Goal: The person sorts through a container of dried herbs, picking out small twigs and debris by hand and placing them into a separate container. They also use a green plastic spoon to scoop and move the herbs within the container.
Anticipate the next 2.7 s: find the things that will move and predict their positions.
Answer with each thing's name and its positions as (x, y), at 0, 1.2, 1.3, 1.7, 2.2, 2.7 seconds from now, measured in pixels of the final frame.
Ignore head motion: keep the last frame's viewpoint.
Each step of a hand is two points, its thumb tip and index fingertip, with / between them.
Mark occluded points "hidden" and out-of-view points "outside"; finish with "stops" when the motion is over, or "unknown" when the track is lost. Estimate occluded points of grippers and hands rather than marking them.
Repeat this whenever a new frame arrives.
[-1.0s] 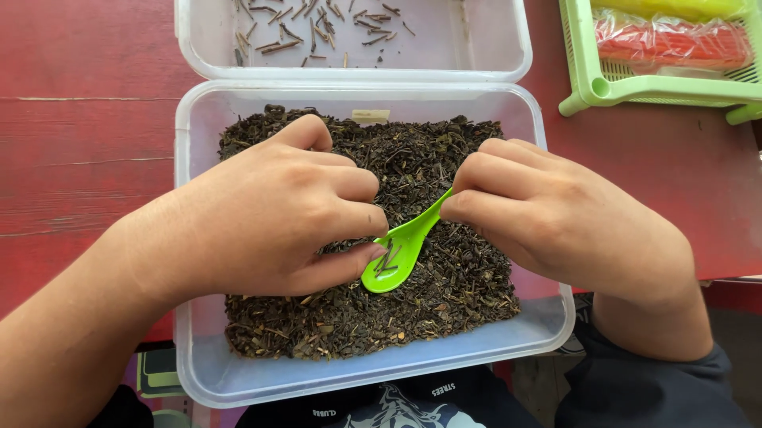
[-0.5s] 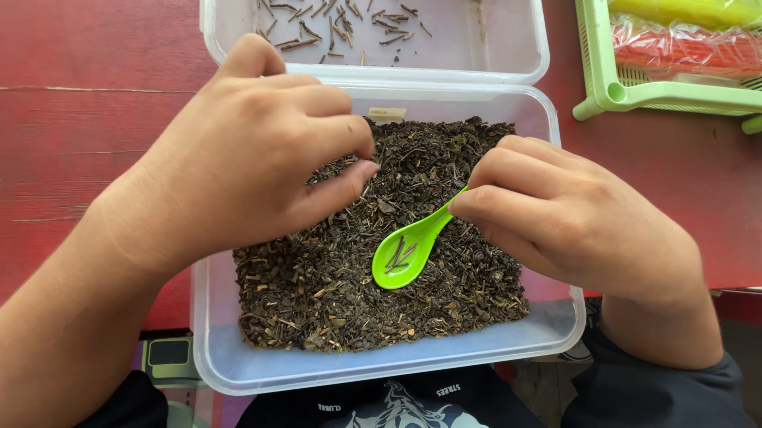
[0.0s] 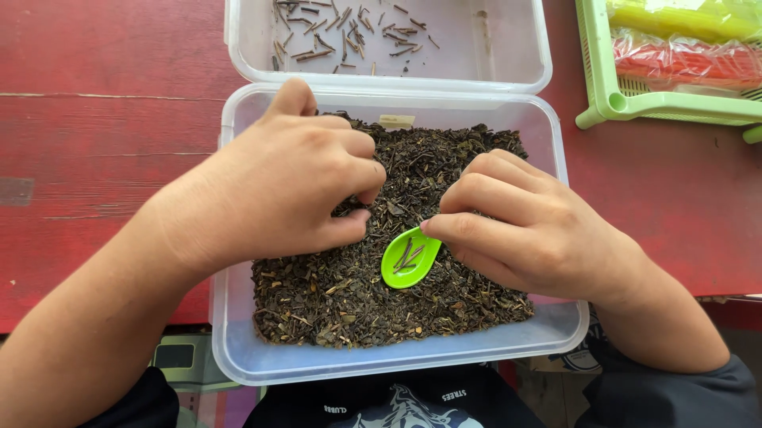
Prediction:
green plastic spoon: (414, 252) (420, 255) (421, 254) (427, 262) (451, 235) (451, 235)
left hand: (365, 215)/(340, 210) (388, 203)/(373, 207) (391, 203)/(376, 210) (408, 215)/(387, 227) (432, 264)/(419, 272) (418, 259)/(399, 272)
right hand: (441, 234)/(427, 225) (432, 226)/(435, 212) (433, 225)/(436, 211) (448, 237)/(410, 233) (450, 305)/(442, 287) (445, 298)/(439, 288)

